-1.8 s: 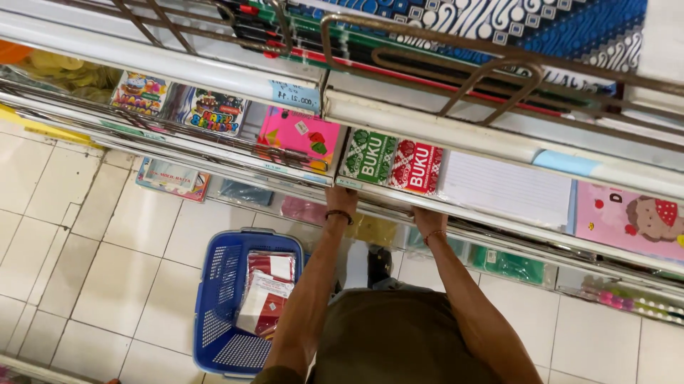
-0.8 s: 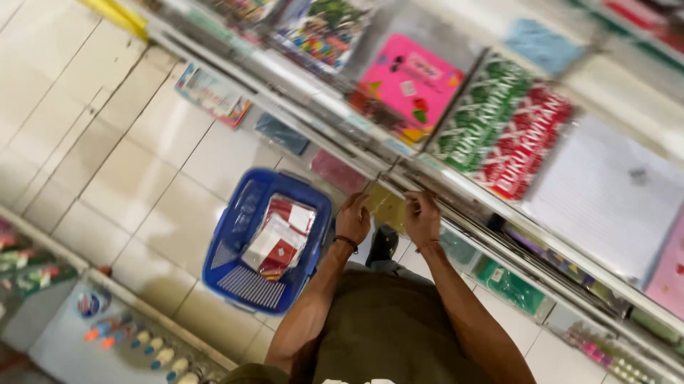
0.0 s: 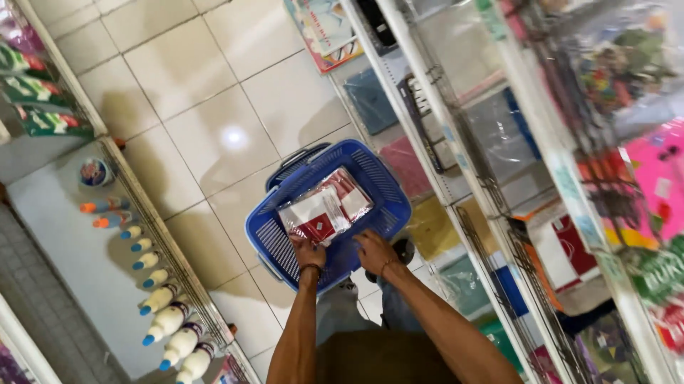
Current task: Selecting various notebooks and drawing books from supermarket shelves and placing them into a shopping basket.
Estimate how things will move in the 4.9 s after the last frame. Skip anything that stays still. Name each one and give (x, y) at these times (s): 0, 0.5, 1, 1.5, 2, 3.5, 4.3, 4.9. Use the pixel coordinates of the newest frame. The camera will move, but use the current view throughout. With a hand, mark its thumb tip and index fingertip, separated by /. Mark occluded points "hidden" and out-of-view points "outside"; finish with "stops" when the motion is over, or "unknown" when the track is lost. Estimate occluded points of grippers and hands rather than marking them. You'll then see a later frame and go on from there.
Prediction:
red and white plastic-wrapped packet: (313, 219) (318, 216) (320, 220) (315, 222) (360, 230) hidden hidden (559, 288)
left hand: (321, 243)/(309, 231) (323, 238)/(309, 228) (316, 231)/(313, 229) (326, 247)/(325, 244) (324, 233)/(327, 235) (523, 288)/(531, 281) (524, 307)/(543, 304) (380, 262)/(383, 251)
right hand: (360, 249)/(354, 237) (350, 233)/(352, 222) (344, 233)/(346, 228) (338, 236)/(334, 231) (368, 265)/(362, 254) (518, 318)/(519, 314) (562, 340)/(566, 340) (436, 291)/(428, 281)

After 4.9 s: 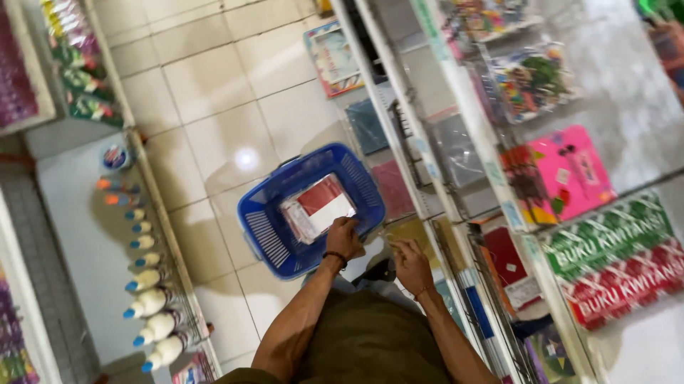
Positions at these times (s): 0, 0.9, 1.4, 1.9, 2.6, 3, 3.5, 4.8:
red and white plastic-wrapped packet: (320, 207) (320, 207) (314, 223) (313, 219) (311, 211) (361, 222) (439, 268) hidden
left hand: (354, 232)/(357, 222) (290, 243)/(287, 234) (308, 251)/(300, 246) (308, 246)/(304, 246) (284, 226)/(275, 217) (325, 224)/(318, 226) (395, 252)/(405, 238) (457, 279)/(472, 271)
right hand: (398, 252)/(392, 243) (331, 223)/(332, 214) (336, 234)/(342, 225) (332, 234)/(337, 228) (341, 228)/(342, 230) (388, 255)/(383, 255) (451, 322)/(446, 317) (479, 321)/(466, 324)

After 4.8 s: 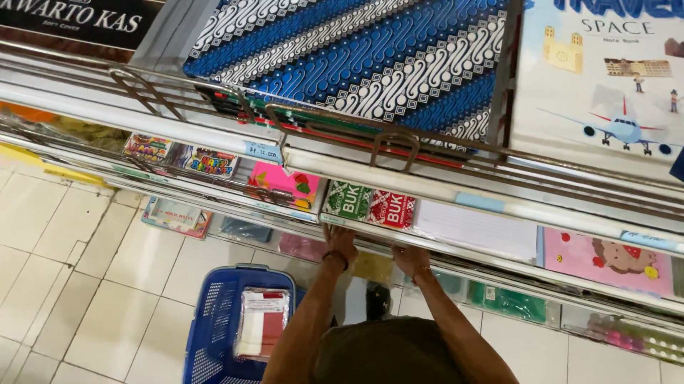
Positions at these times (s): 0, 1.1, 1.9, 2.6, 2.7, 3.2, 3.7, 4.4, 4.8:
red and white plastic-wrapped packet: (261, 323) (261, 323) (261, 323) (276, 337) (274, 339) (243, 342) (252, 310) (345, 265) (372, 256)
left hand: (351, 245)/(354, 230) (266, 323)/(265, 317) (276, 359)/(273, 358) (295, 355)/(292, 360) (295, 355)/(291, 361) (253, 363)/(251, 362) (243, 344)/(241, 342) (311, 287)/(314, 279) (340, 254)/(344, 245)
right hand: (393, 247)/(397, 257) (286, 281)/(282, 280) (256, 322)/(249, 316) (291, 322)/(290, 314) (287, 325)/(286, 317) (269, 330)/(266, 327) (286, 306)/(279, 305) (386, 283)/(382, 276) (416, 266)/(412, 263)

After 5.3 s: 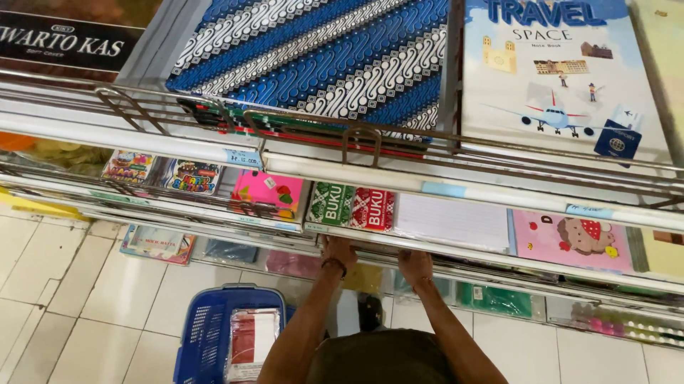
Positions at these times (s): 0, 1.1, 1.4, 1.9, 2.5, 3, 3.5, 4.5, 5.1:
red and white plastic-wrapped packet: (252, 343) (252, 343) (252, 343) (252, 343) (252, 343) (278, 359) (270, 356) (325, 318) (377, 280)
left hand: (354, 247)/(349, 229) (297, 315)/(290, 307) (271, 353)/(265, 346) outside outside (313, 380)/(311, 381) (303, 379)/(304, 378) (303, 335)/(307, 328) (340, 295)/(337, 281)
right hand: (403, 249)/(407, 255) (333, 281)/(328, 279) (288, 308)/(284, 309) (258, 350)/(254, 351) (297, 339)/(291, 333) (310, 342)/(308, 329) (286, 348)/(287, 335) (342, 336)/(334, 327) (414, 303)/(414, 300)

